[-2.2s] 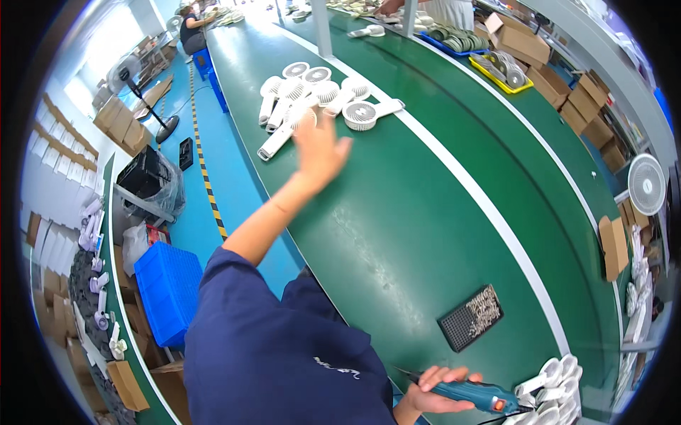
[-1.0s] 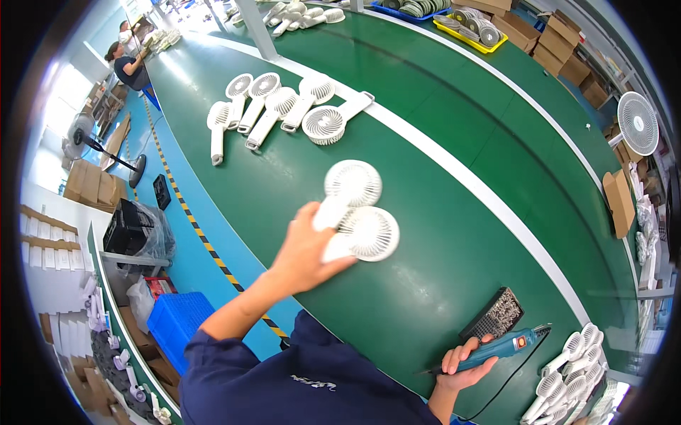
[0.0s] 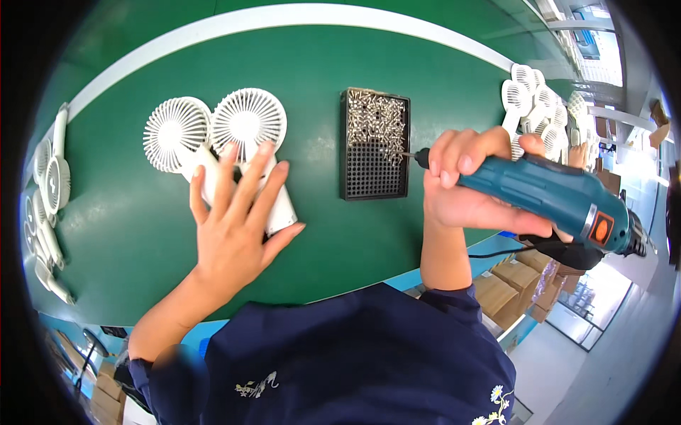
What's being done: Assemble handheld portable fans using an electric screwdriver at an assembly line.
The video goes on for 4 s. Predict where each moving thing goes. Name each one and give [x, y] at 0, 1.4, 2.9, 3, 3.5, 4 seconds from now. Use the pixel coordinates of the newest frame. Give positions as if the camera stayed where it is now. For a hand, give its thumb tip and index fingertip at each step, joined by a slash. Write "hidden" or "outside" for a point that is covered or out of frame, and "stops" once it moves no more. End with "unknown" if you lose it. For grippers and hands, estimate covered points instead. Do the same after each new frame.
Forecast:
teal electric screwdriver: [532, 193] [524, 160] [504, 222] [503, 217] [486, 248] [510, 224]
white handheld fan: [186, 143] [209, 142] [207, 146] [206, 147] stops
white handheld fan: [255, 147] [287, 132] stops
left hand: [295, 224]/[277, 168] [333, 203]/[330, 173] [335, 204]/[333, 177] [334, 204]/[333, 176] [332, 204]/[332, 176] [335, 214]/[338, 191]
right hand: [546, 247]/[539, 131] [536, 215]/[505, 105] [535, 273]/[507, 151] [534, 269]/[501, 147] [509, 296]/[465, 186] [550, 268]/[534, 156]

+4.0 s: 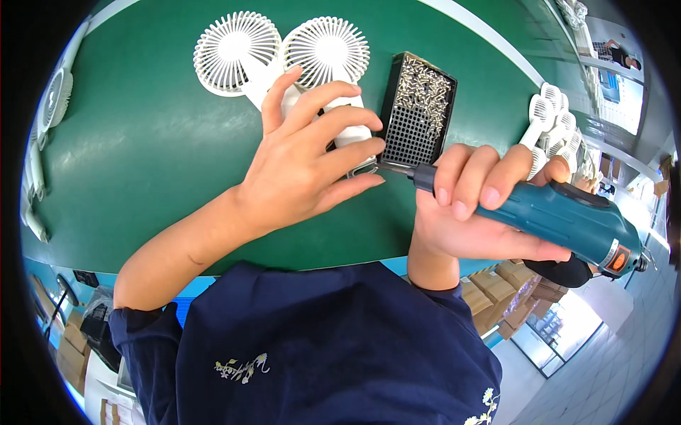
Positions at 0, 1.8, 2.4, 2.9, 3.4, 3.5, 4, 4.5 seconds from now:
teal electric screwdriver: [543, 216] [500, 282] [526, 157] [547, 213] [546, 158] [547, 166] [554, 193] [521, 235]
left hand: [360, 176]/[372, 150] [351, 175]/[369, 138] [354, 173]/[369, 130] [331, 171]/[329, 160] [341, 180]/[341, 172] [339, 184]/[339, 176] [345, 191]/[333, 183] [295, 158]/[305, 118]
right hand: [567, 267]/[580, 156] [517, 320]/[513, 219] [519, 229]/[482, 82] [539, 270]/[515, 144] [559, 215]/[471, 97] [558, 221]/[486, 111] [570, 244]/[515, 145] [533, 306]/[547, 147]

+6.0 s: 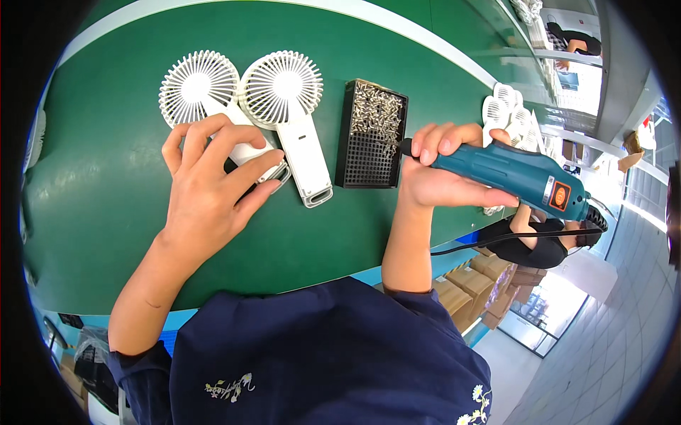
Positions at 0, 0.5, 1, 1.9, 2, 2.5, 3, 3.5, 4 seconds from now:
teal electric screwdriver: [505, 172] [502, 174] [505, 171] [513, 189] [523, 205] [412, 275] [455, 206] [441, 258] [373, 293]
left hand: [261, 184]/[271, 159] [262, 183]/[268, 159] [261, 181]/[267, 157] [261, 185]/[269, 153] [266, 189]/[276, 152] [273, 192]/[283, 158] [271, 190]/[269, 180] [279, 196]/[290, 147] [265, 191]/[268, 152]
right hand: [514, 220]/[499, 128] [514, 221]/[499, 131] [518, 215]/[502, 128] [515, 239]/[516, 144] [525, 254]/[531, 158] [467, 307]/[423, 185] [502, 250]/[469, 135] [488, 281]/[450, 163] [446, 315]/[386, 185]

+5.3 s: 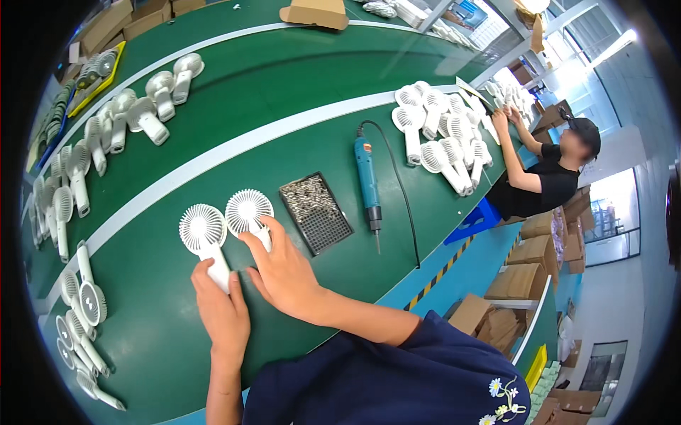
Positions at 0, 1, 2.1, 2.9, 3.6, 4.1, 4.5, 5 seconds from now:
white handheld fan: [208, 240] [436, 94] hidden hidden hidden hidden hidden hidden
white handheld fan: [252, 218] [467, 114] hidden hidden hidden hidden hidden hidden
pair of white handheld fans: [152, 106] [152, 106] [182, 90] [186, 91] [114, 260] [118, 265] [106, 267] [109, 273]
pair of white handheld fans: [185, 76] [185, 76] [185, 76] [237, 56] [147, 220] [159, 240] [140, 239] [140, 239]
white handheld fan: hidden hidden [77, 194] [77, 194] [77, 194] [77, 194] [77, 194] [112, 138]
pair of white handheld fans: hidden hidden hidden [80, 142] [80, 142] [80, 142] [80, 142] [176, 79]
left hand: [231, 276]/[209, 260] [141, 277]/[145, 272] [207, 105]/[183, 95] [206, 99]/[186, 102] [143, 273]/[118, 279] [144, 286]/[111, 282] [140, 277]/[99, 265] [130, 161]/[114, 164]
right hand: [250, 269]/[249, 232] [442, 139]/[459, 130] [419, 49]/[417, 38] [224, 77]/[244, 60] [166, 257]/[175, 225] [181, 275]/[190, 234] [177, 267]/[173, 230] [181, 88]/[199, 65]

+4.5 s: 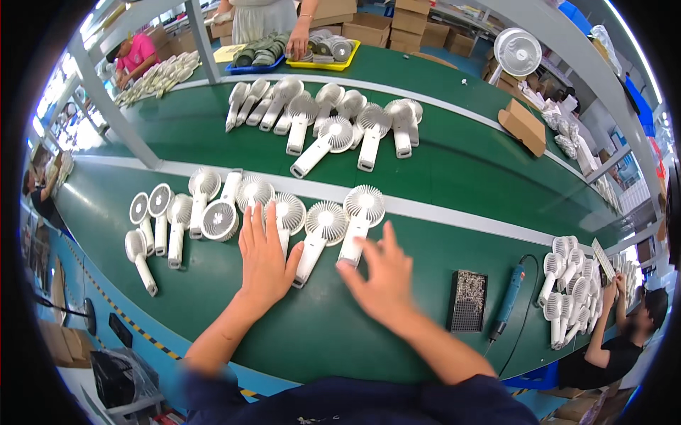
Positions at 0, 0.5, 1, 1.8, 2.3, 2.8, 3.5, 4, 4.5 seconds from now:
white handheld fan: [326, 143] [348, 125] [410, 126] [409, 228] [371, 222] [374, 230] [369, 230] [380, 248] [380, 248]
white handheld fan: [371, 133] [371, 133] [424, 130] [397, 225] [393, 236] stops
pair of white handheld fans: [404, 123] [414, 124] [435, 123] [456, 161] [444, 235] [448, 240] [440, 239] [424, 231] [424, 231]
bunch of white handheld fans: hidden hidden hidden [370, 122] [370, 122] [370, 122] [370, 122] [378, 126] [399, 113]
bunch of white handheld fans: hidden hidden hidden [417, 132] [417, 132] [417, 132] [417, 132] [430, 131] [440, 126]
left hand: [297, 245]/[269, 204] [343, 154]/[325, 143] [398, 159]/[384, 143] [393, 255]/[371, 243] [362, 255]/[352, 215] [366, 279]/[354, 234] [369, 283]/[360, 239] [383, 169]/[379, 140] [422, 135]/[399, 127]
right hand: [344, 267]/[360, 238] [406, 130]/[426, 122] [418, 138]/[438, 131] [440, 163]/[450, 165] [433, 241]/[434, 235] [443, 250]/[447, 247] [445, 241]/[474, 218] [401, 139]/[421, 133] [423, 128]/[432, 137]

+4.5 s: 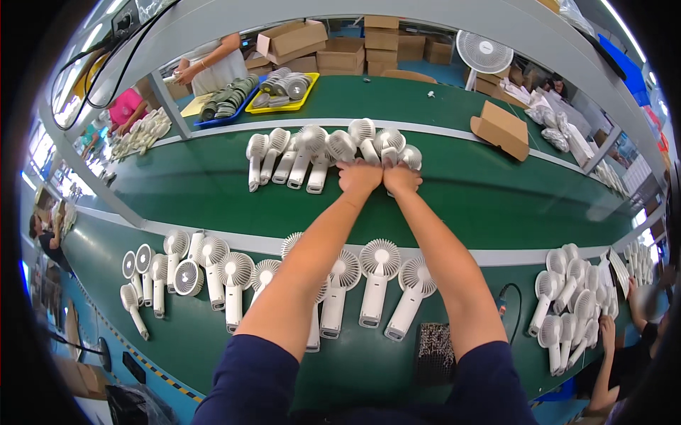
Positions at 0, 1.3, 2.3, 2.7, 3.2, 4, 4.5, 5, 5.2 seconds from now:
white handheld fan: [314, 313] [314, 313] [314, 313] [296, 424] [250, 336] [228, 345] stops
bunch of white handheld fans: [352, 147] [168, 284] [166, 321] stops
white handheld fan: hidden hidden [194, 322] [212, 346] [206, 355] [189, 355] stops
bunch of white handheld fans: [397, 153] [220, 230] [193, 286] [192, 279] stops
bunch of white handheld fans: [287, 157] [287, 157] [287, 157] [287, 157] [287, 157] [366, 159] [372, 143] [292, 178] [250, 267]
left hand: [380, 165]/[358, 161] [188, 304]/[180, 300] [185, 343]/[176, 339] [191, 339]/[175, 333] [205, 361]/[181, 342] [359, 186]/[340, 171] [375, 143]/[356, 157] [293, 214]/[269, 195] [252, 306]/[230, 282]
right hand: [383, 157]/[398, 163] [248, 243]/[248, 250] [208, 321]/[209, 291] outside/[289, 413] [281, 345]/[277, 340] [370, 177]/[399, 170] [376, 142]/[378, 149] [300, 206]/[302, 197] [257, 300]/[257, 289]

